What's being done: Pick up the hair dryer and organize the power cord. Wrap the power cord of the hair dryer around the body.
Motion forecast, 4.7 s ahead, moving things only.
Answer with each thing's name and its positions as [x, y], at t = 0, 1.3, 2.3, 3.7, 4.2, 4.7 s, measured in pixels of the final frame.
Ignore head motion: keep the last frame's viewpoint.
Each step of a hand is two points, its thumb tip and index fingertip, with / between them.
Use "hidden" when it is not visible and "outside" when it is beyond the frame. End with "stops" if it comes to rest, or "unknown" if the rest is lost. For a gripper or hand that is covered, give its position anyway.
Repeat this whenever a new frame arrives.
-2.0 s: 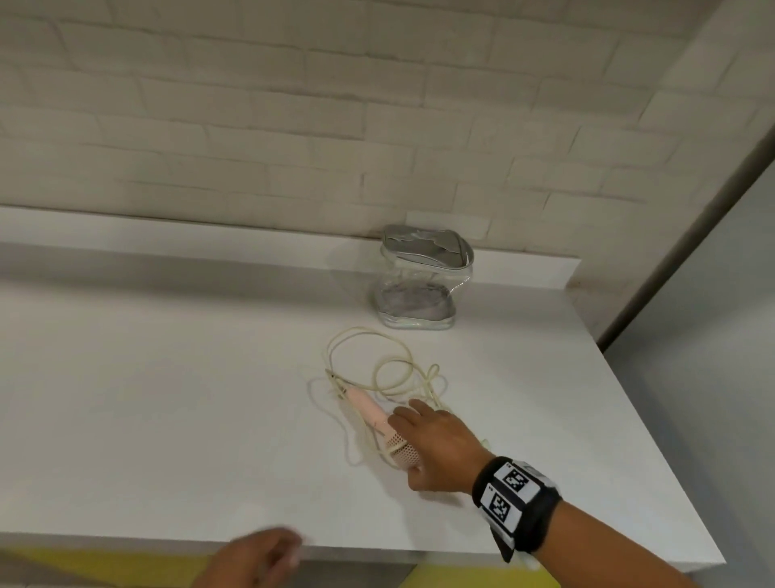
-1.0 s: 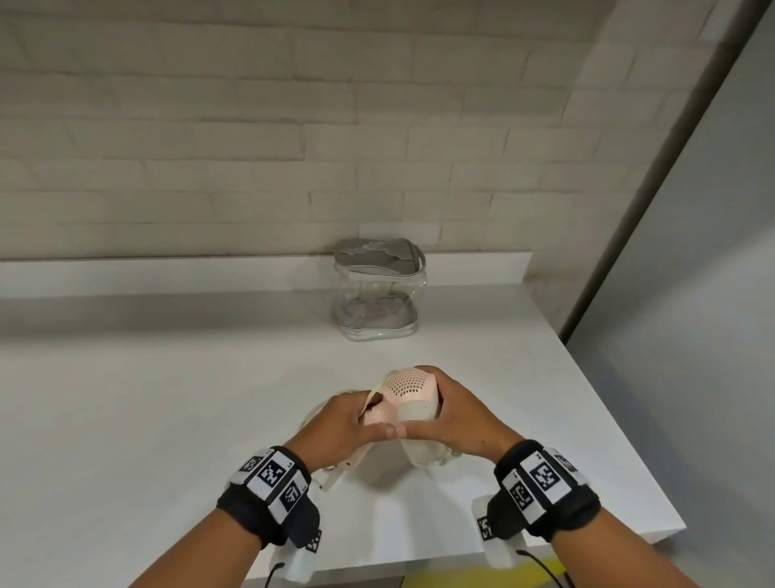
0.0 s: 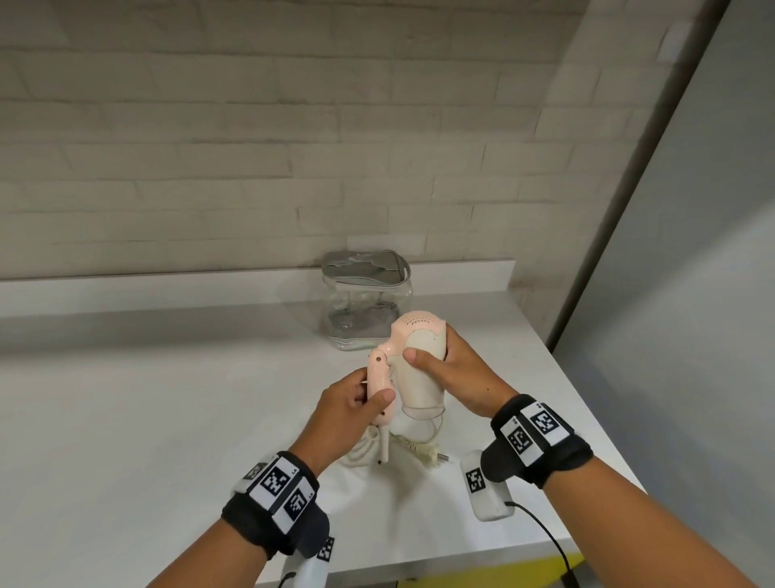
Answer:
pink hair dryer with cream power cord: [413, 364] [327, 381] [366, 426] [366, 422] [388, 444] [361, 417]
left hand: [390, 390]/[389, 372] [324, 380]/[344, 388] [394, 312]/[422, 321] [398, 302]/[427, 323] [382, 302]/[407, 304] [374, 299]/[389, 299]
right hand: [406, 350]/[413, 322] [410, 320]/[409, 337] [426, 281]/[426, 285] [426, 274]/[413, 266] [386, 377]/[375, 385] [379, 381]/[384, 400]

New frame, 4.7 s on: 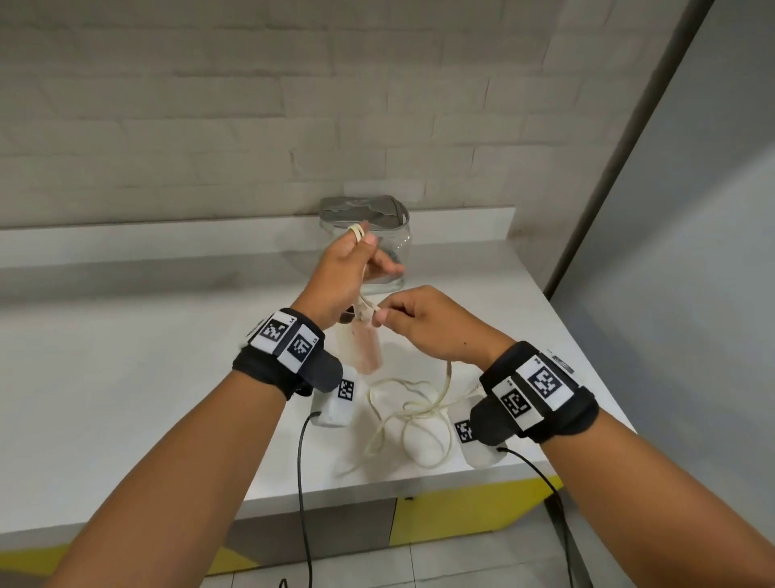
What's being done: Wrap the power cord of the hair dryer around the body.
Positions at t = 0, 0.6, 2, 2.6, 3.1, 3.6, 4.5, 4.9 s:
pink hair dryer with cream power cord: [361, 346] [347, 389] [357, 375] [365, 374] [380, 377] [363, 377] [378, 391] [361, 361]
left hand: [371, 233]/[386, 233] [394, 281]/[410, 295] [379, 259]/[386, 286] [384, 255]/[409, 271] [389, 263]/[404, 269] [391, 265]/[401, 290] [393, 254]/[421, 274] [369, 222]/[395, 241]
right hand: [378, 311]/[383, 331] [439, 269]/[425, 269] [393, 267]/[384, 275] [399, 252]/[384, 256] [385, 328]/[384, 335] [407, 290]/[413, 304] [406, 244]/[392, 257] [429, 286]/[408, 269]

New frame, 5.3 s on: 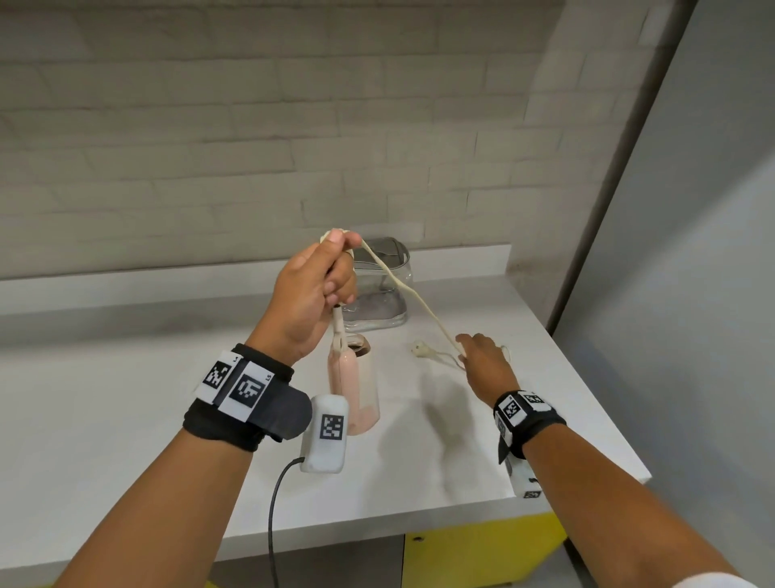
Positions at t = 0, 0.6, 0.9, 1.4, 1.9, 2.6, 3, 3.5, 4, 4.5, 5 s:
pink hair dryer with cream power cord: [354, 386] [334, 383] [353, 367] [316, 373] [366, 400] [357, 385] [354, 396] [347, 392] [337, 384] [347, 387] [359, 381]
left hand: [336, 233]/[360, 245] [344, 251]/[367, 267] [306, 227]/[326, 238] [295, 224]/[313, 237] [376, 273]/[388, 295] [357, 267]/[373, 284] [353, 270]/[370, 269] [358, 299]/[371, 297] [362, 274]/[390, 277] [354, 277]/[369, 283] [360, 284]/[372, 284]
right hand: [471, 359]/[460, 342] [466, 358]/[475, 333] [446, 364]/[439, 342] [487, 377]/[512, 341] [390, 285]/[380, 288] [389, 287]/[386, 259] [360, 336]/[362, 343] [369, 305]/[373, 314] [378, 274]/[363, 283] [363, 346]/[372, 363] [371, 304]/[371, 321]

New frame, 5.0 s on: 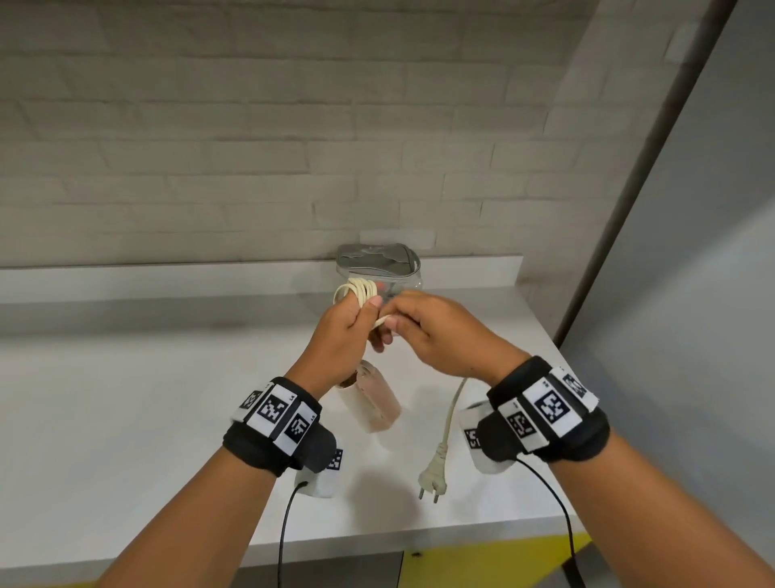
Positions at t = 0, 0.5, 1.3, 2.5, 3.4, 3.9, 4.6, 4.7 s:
pink hair dryer with cream power cord: [371, 396] [356, 426] [377, 418] [376, 423] [395, 414] [372, 429] [381, 425] [379, 416]
left hand: [375, 295]/[387, 295] [391, 300]/[399, 327] [391, 303]/[401, 291] [410, 313]/[411, 319] [401, 296]/[419, 304] [395, 298]/[409, 298] [396, 283]/[416, 288] [396, 286]/[415, 290]
right hand: [387, 318]/[387, 335] [413, 282]/[399, 275] [386, 361]/[387, 367] [411, 302]/[411, 329] [464, 295]/[443, 311] [443, 306]/[429, 315] [419, 308]/[399, 306] [437, 292]/[398, 302]

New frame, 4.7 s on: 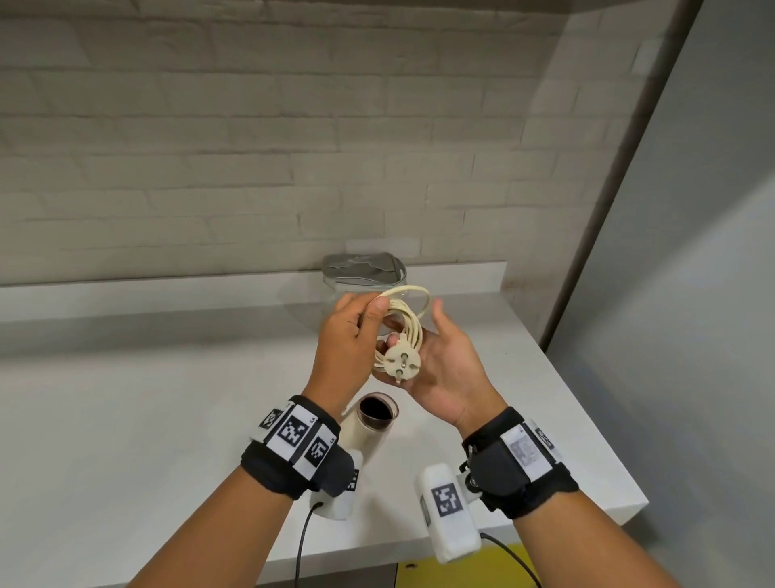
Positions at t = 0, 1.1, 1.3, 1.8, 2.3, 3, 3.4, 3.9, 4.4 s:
pink hair dryer with cream power cord: [367, 427] [384, 437] [384, 457] [377, 430] [364, 435] [370, 453] [392, 435] [390, 450] [382, 424]
left hand: [380, 297]/[399, 300] [400, 317]/[409, 323] [405, 317]/[415, 315] [385, 313]/[399, 318] [384, 306]/[399, 313] [391, 314]/[409, 319] [391, 310]/[410, 314] [394, 317]/[410, 323] [383, 304]/[394, 308]
right hand: [422, 301]/[383, 312] [417, 253]/[408, 257] [398, 300]/[386, 304] [418, 308]/[410, 309] [413, 332]/[398, 331] [407, 331]/[395, 326] [416, 328]/[404, 321] [410, 339]/[410, 327] [426, 312]/[411, 305]

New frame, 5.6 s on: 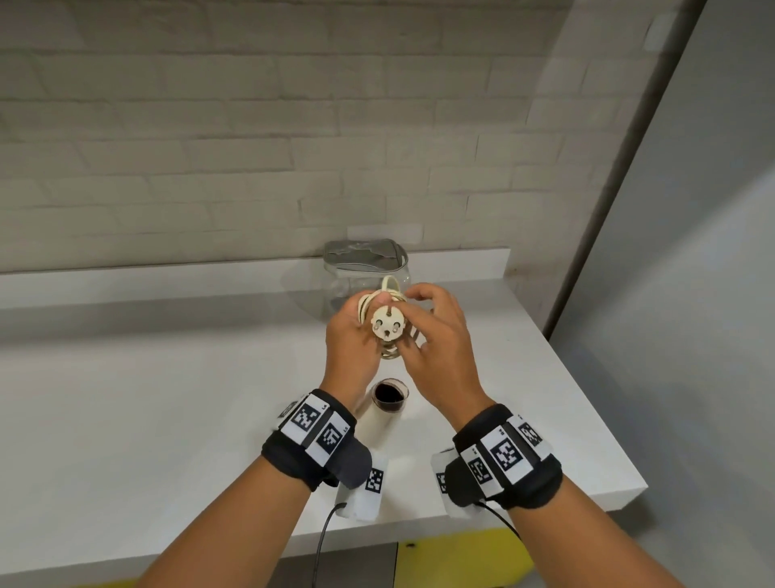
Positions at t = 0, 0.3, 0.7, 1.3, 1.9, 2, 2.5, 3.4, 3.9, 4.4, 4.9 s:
pink hair dryer with cream power cord: [380, 410] [377, 402] [382, 396] [379, 389] [381, 408] [380, 405] [399, 430] [389, 435] [403, 413] [394, 410] [409, 426]
left hand: [389, 293]/[394, 293] [367, 282]/[372, 285] [370, 278]/[379, 272] [369, 278]/[376, 270] [397, 307]/[401, 290] [394, 315]/[401, 305] [391, 327]/[395, 335] [392, 316]/[406, 317] [390, 308]/[408, 304] [400, 309]/[415, 309] [426, 309]/[417, 310]
right hand: [395, 328]/[388, 299] [392, 311]/[391, 295] [449, 246]/[465, 237] [382, 312]/[381, 287] [406, 302]/[405, 295] [405, 307]/[405, 298] [404, 316]/[402, 313] [437, 308]/[421, 305] [430, 330]/[415, 321] [414, 317]/[406, 323] [413, 337]/[415, 338]

